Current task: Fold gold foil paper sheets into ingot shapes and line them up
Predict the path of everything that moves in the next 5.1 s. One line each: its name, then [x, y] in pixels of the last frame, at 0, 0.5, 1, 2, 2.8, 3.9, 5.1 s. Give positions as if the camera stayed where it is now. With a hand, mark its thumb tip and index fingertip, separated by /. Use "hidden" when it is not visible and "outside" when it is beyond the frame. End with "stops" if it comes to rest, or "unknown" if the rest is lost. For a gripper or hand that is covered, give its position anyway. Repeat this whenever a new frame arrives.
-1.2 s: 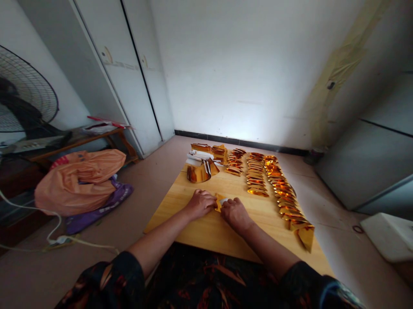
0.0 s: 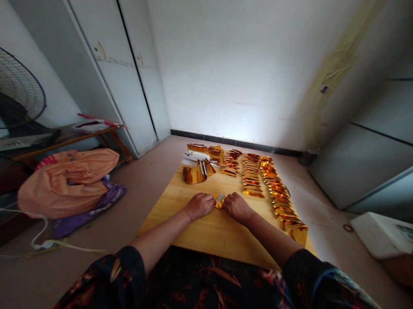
left hand: [215, 204]/[214, 204] [215, 202]/[214, 204] [211, 201]/[218, 201] [213, 196]/[218, 193] [216, 192]/[218, 192] [213, 195]/[217, 191] [221, 198]/[222, 201]
right hand: [224, 207]/[225, 208] [223, 205]/[224, 207] [227, 204]/[226, 207] [229, 200]/[230, 201] [231, 198]/[230, 200] [230, 198]/[230, 199] [235, 198]/[232, 197]

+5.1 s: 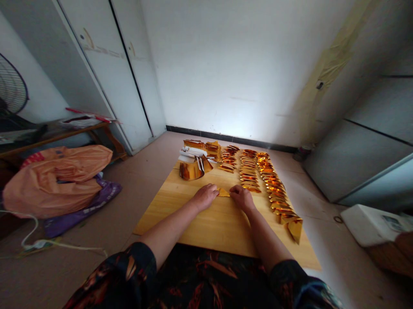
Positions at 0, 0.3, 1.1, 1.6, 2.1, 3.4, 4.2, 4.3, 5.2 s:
left hand: [218, 194]/[219, 197] [217, 196]/[220, 197] [219, 195]/[219, 194] [213, 199]/[217, 197] [215, 194]/[219, 190] [216, 194]/[218, 195] [212, 192]/[216, 192] [211, 191]/[216, 188] [211, 197]/[216, 198]
right hand: [232, 193]/[230, 192] [231, 193]/[229, 193] [222, 193]/[227, 192] [231, 195]/[230, 193] [226, 195]/[222, 193] [226, 194]/[223, 194] [224, 195]/[224, 190] [224, 195]/[223, 190] [226, 198]/[222, 197]

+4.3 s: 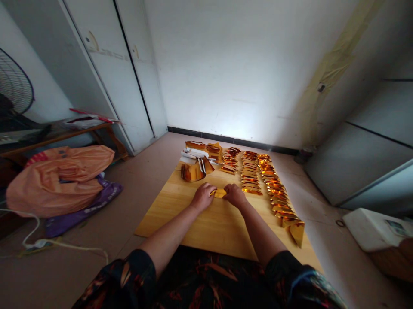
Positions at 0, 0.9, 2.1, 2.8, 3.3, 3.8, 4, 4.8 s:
left hand: [212, 193]/[218, 190] [212, 199]/[217, 199] [213, 195]/[216, 190] [212, 194]/[215, 188] [212, 194]/[216, 188] [211, 194]/[216, 186] [211, 194]/[216, 185] [216, 195]/[218, 197]

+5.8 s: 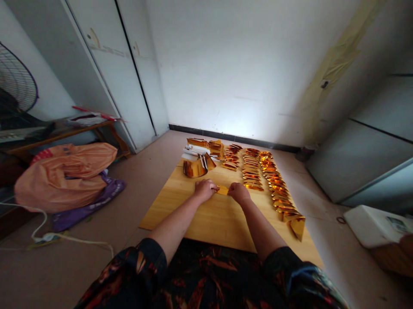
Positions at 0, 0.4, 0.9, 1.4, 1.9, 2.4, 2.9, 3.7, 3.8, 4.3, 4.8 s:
gold foil paper piece: [223, 191] [224, 191] [215, 188] [214, 187] [216, 188] [222, 190] stops
right hand: [230, 194]/[228, 193] [235, 196]/[234, 195] [221, 190]/[219, 190] [211, 189]/[219, 187] [219, 194]/[220, 191] [231, 196]/[228, 192] [227, 193]/[225, 193] [230, 192]/[229, 193] stops

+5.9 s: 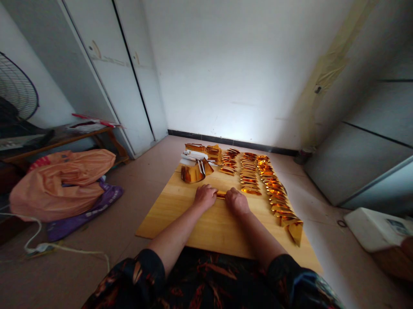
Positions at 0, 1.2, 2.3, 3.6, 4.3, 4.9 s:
left hand: [215, 193]/[218, 192] [216, 196]/[219, 194] [217, 192]/[219, 193] [220, 201]/[220, 184] [217, 202]/[218, 189] [216, 201]/[219, 193]
right hand: [228, 194]/[228, 198] [224, 195]/[225, 198] [230, 197]/[229, 200] [227, 196]/[227, 201] [229, 203]/[229, 200] [224, 200]/[226, 202]

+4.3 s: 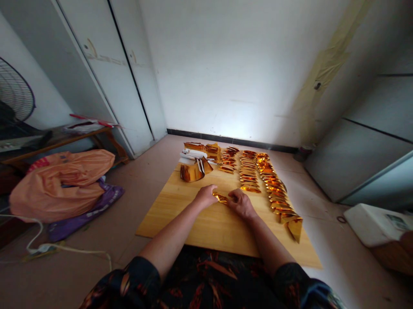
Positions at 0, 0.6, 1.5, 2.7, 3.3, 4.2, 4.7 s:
gold foil paper piece: [221, 198] [220, 197] [221, 197] [251, 196] stops
left hand: [217, 200]/[217, 188] [216, 200]/[218, 191] [216, 200]/[216, 189] [217, 204]/[220, 189] [217, 204]/[219, 191] [210, 201]/[216, 198] [205, 194]/[211, 192]
right hand: [228, 201]/[228, 198] [224, 199]/[226, 200] [229, 199]/[228, 199] [261, 195]/[260, 200] [259, 192]/[259, 195] [225, 200]/[224, 202] [230, 195]/[229, 198]

